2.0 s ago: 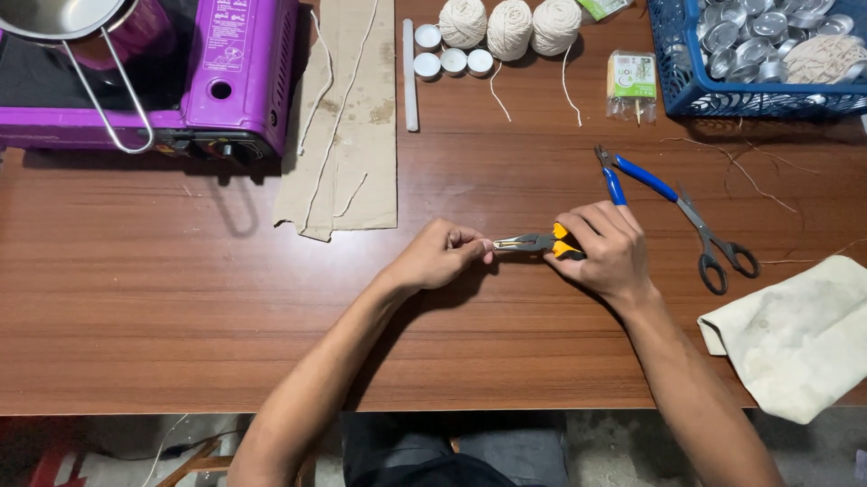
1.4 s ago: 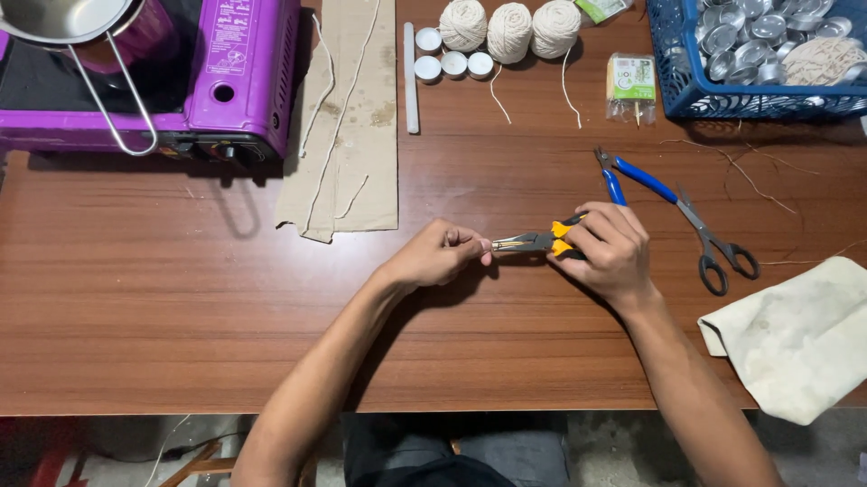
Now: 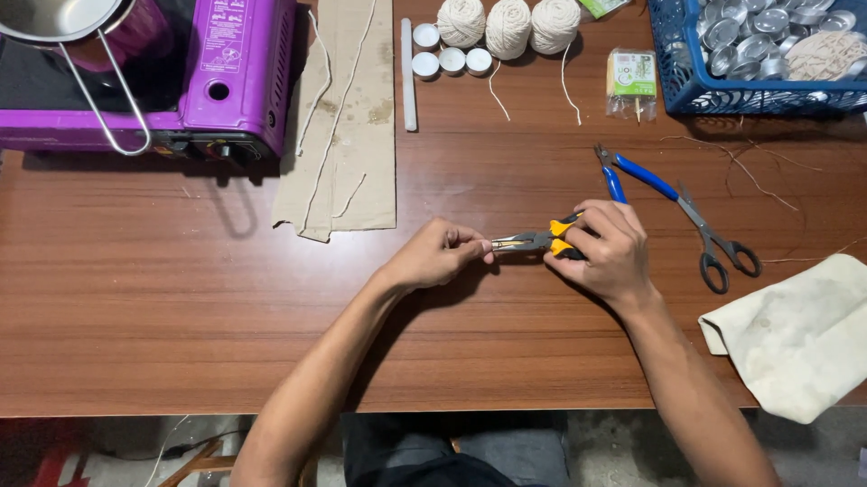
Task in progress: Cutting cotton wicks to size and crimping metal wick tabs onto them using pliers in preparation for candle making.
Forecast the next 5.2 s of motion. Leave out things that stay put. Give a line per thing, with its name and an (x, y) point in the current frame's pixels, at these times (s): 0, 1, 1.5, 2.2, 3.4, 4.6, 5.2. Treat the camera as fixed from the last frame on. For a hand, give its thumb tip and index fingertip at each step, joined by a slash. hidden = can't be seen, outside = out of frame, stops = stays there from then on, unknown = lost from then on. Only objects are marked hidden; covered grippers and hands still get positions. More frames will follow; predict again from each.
yellow and black needle-nose pliers: (553, 241) (552, 243) (553, 240) (552, 240) (553, 244) (542, 285) (536, 297)
right hand: (553, 239)/(572, 246) (548, 241)/(553, 220) (549, 239)/(569, 246) (552, 238)/(571, 247) (551, 240)/(574, 252) (541, 296)/(530, 310) (542, 310)/(533, 322)

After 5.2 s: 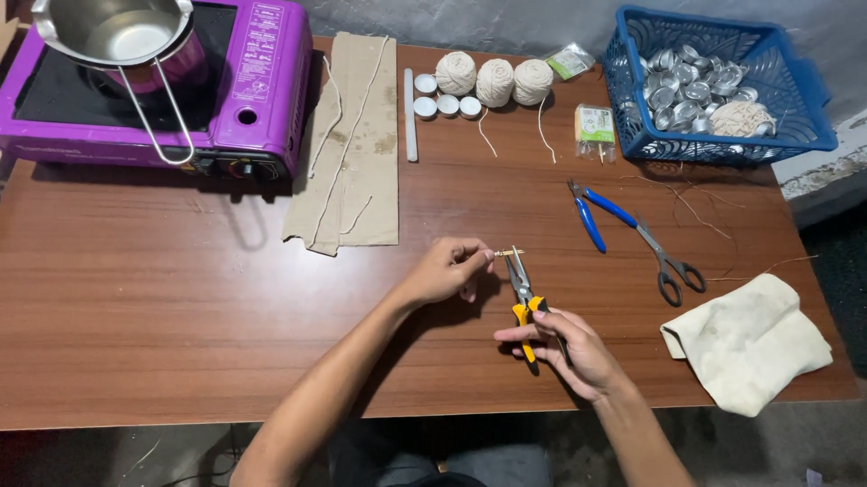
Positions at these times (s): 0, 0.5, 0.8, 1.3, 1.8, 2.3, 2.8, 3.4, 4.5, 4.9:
yellow and black needle-nose pliers: (528, 303) (520, 298) (517, 296) (516, 293) (514, 290) (513, 289) (515, 289) (514, 292) (524, 281) (561, 259)
right hand: (534, 315)/(527, 325) (530, 308)/(513, 316) (528, 306)/(512, 314) (528, 304)/(527, 320) (519, 303)/(505, 316) (505, 304)/(505, 316) (514, 324)/(501, 309) (510, 330)/(501, 313) (532, 321)/(504, 292) (549, 278)/(557, 246)

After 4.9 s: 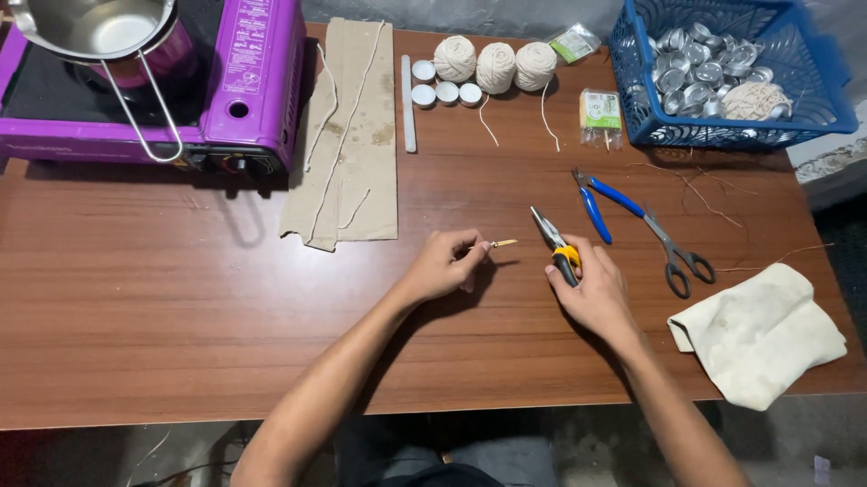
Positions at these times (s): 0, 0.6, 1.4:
right hand: (551, 271)/(559, 238) (521, 243)/(509, 232) (505, 253)/(499, 262)

